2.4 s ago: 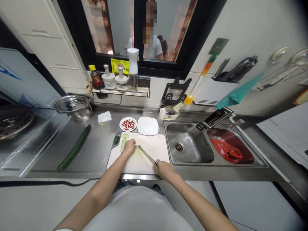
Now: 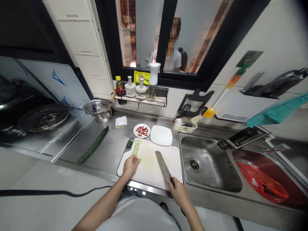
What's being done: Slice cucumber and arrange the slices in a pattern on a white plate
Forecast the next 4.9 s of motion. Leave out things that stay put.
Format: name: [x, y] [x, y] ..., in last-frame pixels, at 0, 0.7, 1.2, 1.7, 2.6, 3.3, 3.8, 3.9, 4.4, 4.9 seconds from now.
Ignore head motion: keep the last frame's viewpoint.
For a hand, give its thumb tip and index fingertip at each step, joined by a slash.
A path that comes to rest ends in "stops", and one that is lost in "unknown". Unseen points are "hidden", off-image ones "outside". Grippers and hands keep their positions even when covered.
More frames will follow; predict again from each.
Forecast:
thin cucumber slice: hidden hidden hidden [140, 142] [149, 157] stops
left hand: [138, 160]/[137, 161] [135, 151]/[136, 148] [139, 143]/[139, 143] [140, 142]/[139, 141] [147, 154]/[147, 155] [145, 153]/[146, 153] stops

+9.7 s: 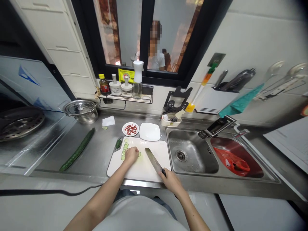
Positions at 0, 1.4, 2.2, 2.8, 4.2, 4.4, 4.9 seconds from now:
kitchen knife with black handle: [156, 164] [155, 165] [155, 166] [156, 165] [150, 166] stops
thin cucumber slice: [140, 154] [123, 159] [122, 161] [122, 161] hidden hidden hidden
thin cucumber slice: hidden hidden hidden [130, 139] [137, 151] stops
left hand: [136, 152]/[137, 152] [123, 151]/[123, 150] [125, 140]/[124, 140] [130, 138]/[130, 139] [135, 149]/[136, 148] stops
right hand: [160, 171]/[161, 174] [158, 172]/[159, 176] [159, 173]/[160, 177] [159, 171]/[160, 175] [154, 174]/[156, 176] stops

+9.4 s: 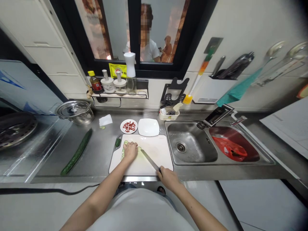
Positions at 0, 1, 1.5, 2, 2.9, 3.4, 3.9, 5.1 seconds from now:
kitchen knife with black handle: [153, 164] [153, 161] [152, 161] [165, 157] [168, 154] stops
thin cucumber slice: [139, 149] [138, 152] [126, 160] [123, 161] [124, 158] stops
left hand: [137, 147]/[137, 147] [137, 152]/[136, 152] [124, 160]/[123, 161] [120, 161]/[120, 159] [120, 161]/[121, 162] [132, 151]/[132, 150] [140, 135]/[138, 135] [137, 136]/[137, 140]
right hand: [159, 171]/[160, 172] [157, 166]/[159, 169] [157, 165]/[159, 169] [168, 161]/[170, 161] [169, 158]/[172, 157] [168, 152]/[171, 152] [162, 133]/[164, 134] [160, 135]/[161, 139]

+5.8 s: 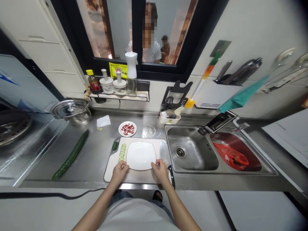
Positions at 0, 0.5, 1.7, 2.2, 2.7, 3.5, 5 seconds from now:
thin cucumber slice: [120, 163] [120, 163] [119, 165] [123, 163] [133, 160] [137, 157] [141, 144]
left hand: [128, 166]/[126, 168] [127, 168]/[126, 169] [117, 167]/[116, 166] [122, 163]/[121, 163] [133, 161]/[133, 158] [136, 154]/[137, 158] [142, 145]/[140, 140]
right hand: [153, 162]/[156, 165] [153, 164]/[154, 166] [157, 162]/[156, 164] [152, 160]/[151, 162] [135, 160]/[134, 160] [139, 156]/[138, 158] [143, 146]/[142, 148]

